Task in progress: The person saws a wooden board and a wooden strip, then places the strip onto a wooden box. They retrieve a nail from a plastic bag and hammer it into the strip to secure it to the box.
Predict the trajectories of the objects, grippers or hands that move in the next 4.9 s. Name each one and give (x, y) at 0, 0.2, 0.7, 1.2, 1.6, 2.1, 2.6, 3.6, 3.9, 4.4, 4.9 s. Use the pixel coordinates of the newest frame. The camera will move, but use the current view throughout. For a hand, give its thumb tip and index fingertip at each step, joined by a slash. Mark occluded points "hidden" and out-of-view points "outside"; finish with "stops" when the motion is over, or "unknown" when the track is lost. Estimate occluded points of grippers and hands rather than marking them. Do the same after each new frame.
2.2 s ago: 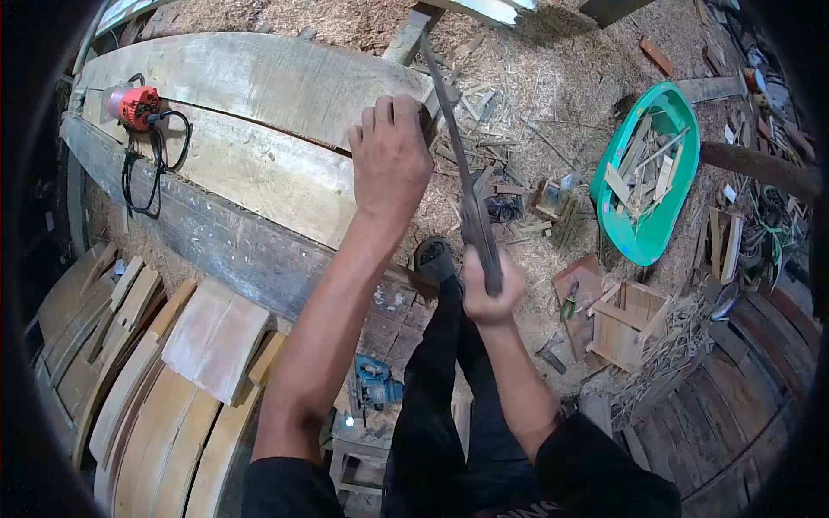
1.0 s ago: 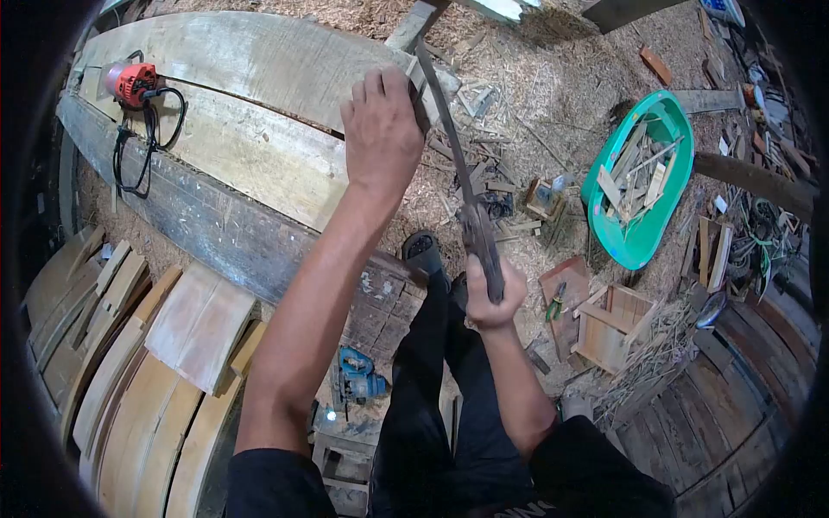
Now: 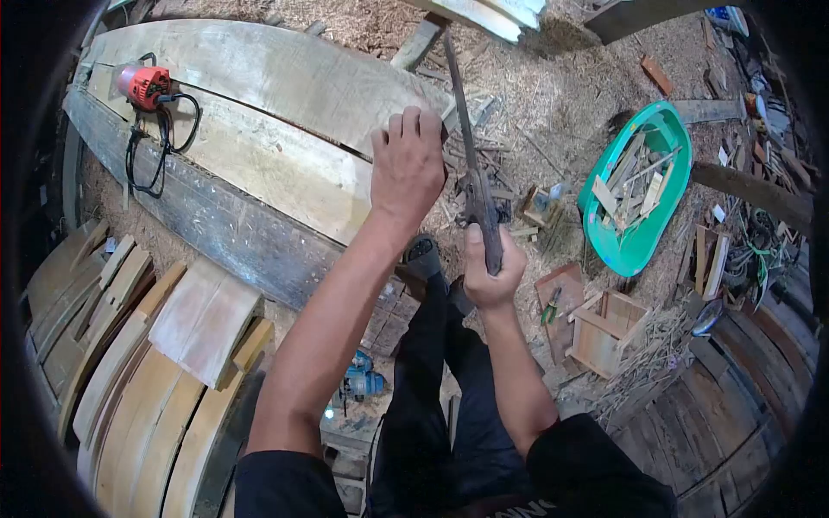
hand saw: (473, 171) (476, 152) (465, 158) (455, 153) (457, 192) (445, 152) (461, 182) (443, 144) (445, 147) (461, 189) (449, 167)
thin wooden strip: (440, 133) (438, 127) (437, 126) (409, 116) stops
left hand: (427, 138)/(425, 126) (430, 124)/(425, 120) (424, 116)/(418, 110) (392, 98)/(347, 73) (385, 94)/(346, 69) (387, 102)/(348, 73) unknown
right hand: (471, 226)/(467, 233) (490, 213)/(477, 233) (462, 212)/(465, 222) (465, 220)/(466, 224) (473, 253)/(477, 264) (464, 229)/(465, 245) (473, 245)/(469, 253) (463, 222)/(461, 234) (464, 220)/(462, 234) (466, 239)/(463, 249) (458, 223)/(458, 234)

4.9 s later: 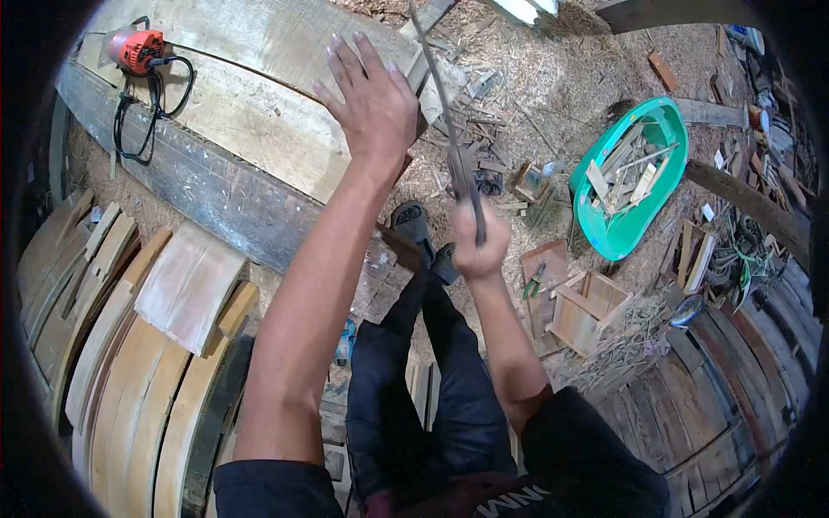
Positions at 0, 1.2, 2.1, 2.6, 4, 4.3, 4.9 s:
hand saw: (453, 142) (461, 98) (469, 90) (462, 110) (481, 166) (472, 160) (466, 129)
thin wooden strip: (412, 85) (422, 75) (423, 72) (422, 74) (424, 72) (424, 72) (409, 60)
left hand: (394, 66)/(357, 36) (400, 57)/(366, 24) (399, 58)/(367, 20) (399, 58)/(366, 20) (399, 60)/(366, 20) (399, 61)/(366, 21) (389, 50)/(358, 14)
right hand: (459, 199)/(457, 209) (478, 153)/(464, 178) (503, 143)/(489, 171) (474, 177)/(475, 197) (492, 228)/(484, 241) (488, 224)/(484, 239) (478, 202)/(476, 219)

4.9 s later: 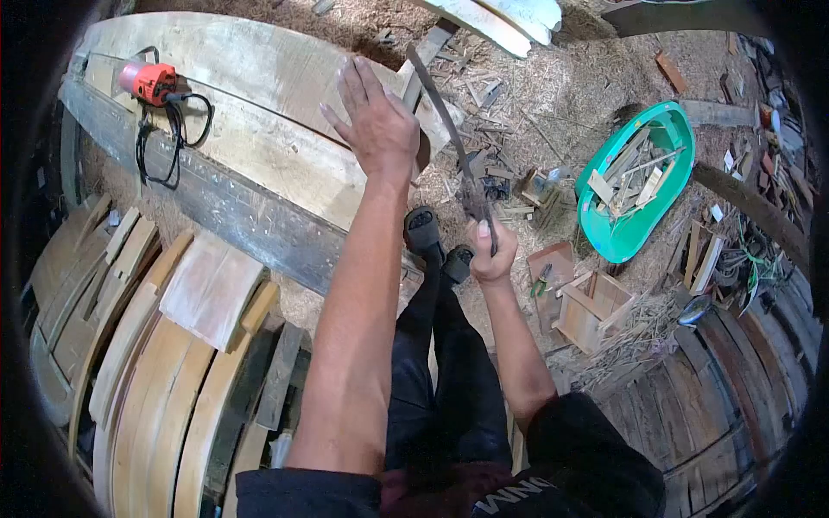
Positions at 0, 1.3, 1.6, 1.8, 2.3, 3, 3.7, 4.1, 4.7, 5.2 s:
hand saw: (464, 162) (450, 104) (688, 332) hidden hidden hidden hidden hidden hidden hidden
thin wooden strip: (409, 104) (414, 110) (362, 209) outside hidden hidden hidden hidden hidden outside
left hand: (391, 94)/(360, 60) (425, 105)/(417, 94) (370, 194)/(377, 216) outside/(428, 511) unknown
right hand: (474, 229)/(473, 242) (468, 158)/(467, 173) (593, 418)/(570, 398) unknown

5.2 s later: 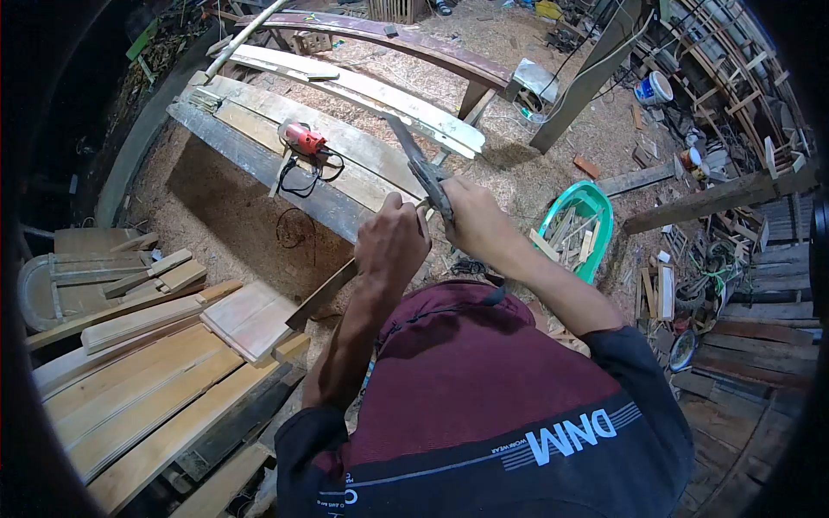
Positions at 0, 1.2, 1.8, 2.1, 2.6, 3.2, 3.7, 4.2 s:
hand saw: (418, 166) (402, 150) (431, 152) (479, 151) (514, 130) (502, 126) (606, 111) (452, 121)
thin wooden strip: (356, 267) (418, 197) (390, 195) (360, 214) (424, 226) (429, 208) (384, 218) (435, 194)
left hand: (423, 210)/(408, 223) (418, 199)/(407, 174) (395, 198)/(387, 181) (325, 191)/(326, 169) (411, 182)/(429, 169) (405, 163)/(427, 154) (373, 167)/(384, 151) (444, 194)/(436, 167)
right hand: (450, 212)/(444, 197) (433, 164)/(433, 169) (443, 166)/(442, 166) (489, 168)/(485, 172) (513, 171)/(512, 170) (504, 170)/(502, 166) (580, 147)/(577, 143) (463, 171)/(459, 167)

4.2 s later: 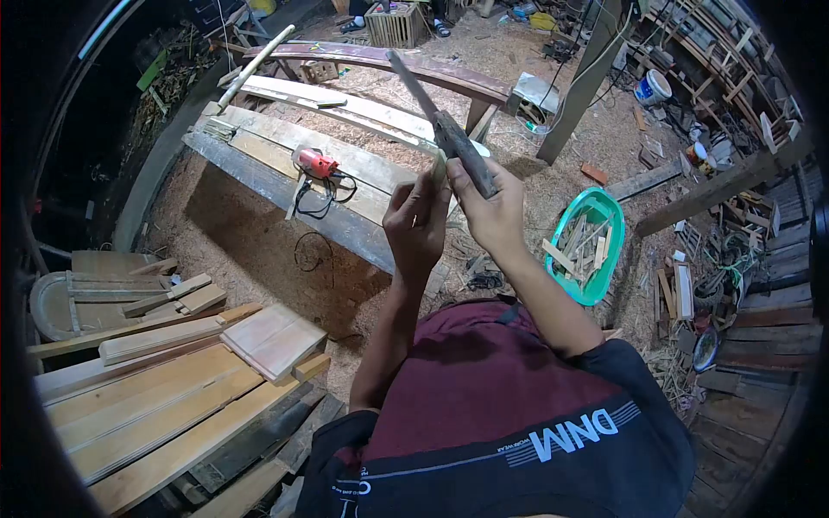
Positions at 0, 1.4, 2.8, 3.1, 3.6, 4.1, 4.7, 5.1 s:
hand saw: (439, 124) (427, 155) (471, 217) (466, 211) (461, 213) (468, 213) (460, 219) (458, 217)
thin wooden strip: (431, 192) (414, 229) (447, 211) stops
left hand: (440, 193)/(431, 168) (428, 209)/(429, 203) (447, 214)/(445, 197) (449, 205)/(446, 195) (449, 206)/(446, 199) (441, 204)/(438, 196) (445, 209)/(442, 195) (445, 210)/(443, 195)
right hand: (452, 166)/(451, 166) (441, 199)/(448, 199) (479, 236)/(482, 245) (472, 226)/(475, 235) (469, 229)/(471, 238) (475, 228)/(477, 235) (468, 233)/(472, 240) (465, 233)/(468, 238)

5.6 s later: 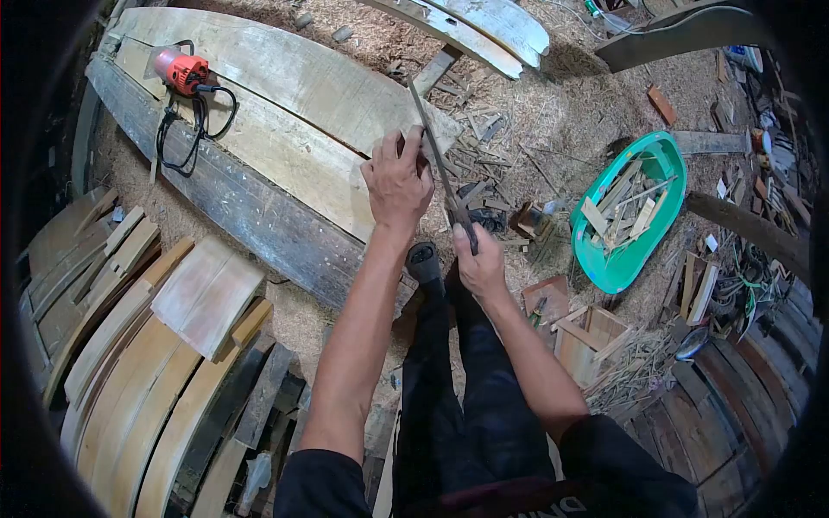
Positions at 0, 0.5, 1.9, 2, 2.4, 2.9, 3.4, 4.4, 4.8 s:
hand saw: (444, 179) (447, 185) (458, 176) (475, 159) (451, 168) (449, 158) (446, 174) (484, 191) (462, 196)
thin wooden strip: (420, 159) (420, 160) (421, 205) (418, 157) (414, 146) (411, 145) (412, 149) (346, 149) (357, 140)
left hand: (419, 163)/(417, 127) (418, 164)/(417, 127) (428, 151)/(420, 139) (425, 143)/(415, 131) (418, 136)/(410, 112) (416, 138)/(410, 110) (417, 136)/(410, 116) (401, 130)/(409, 120) (410, 165)/(410, 142)
right hand: (457, 229)/(463, 246) (458, 228)/(462, 241) (471, 225)/(473, 240) (482, 217)/(482, 232) (467, 211)/(474, 224) (468, 207)/(474, 221) (460, 222)/(466, 233) (493, 246)/(493, 259) (477, 244)/(483, 255)

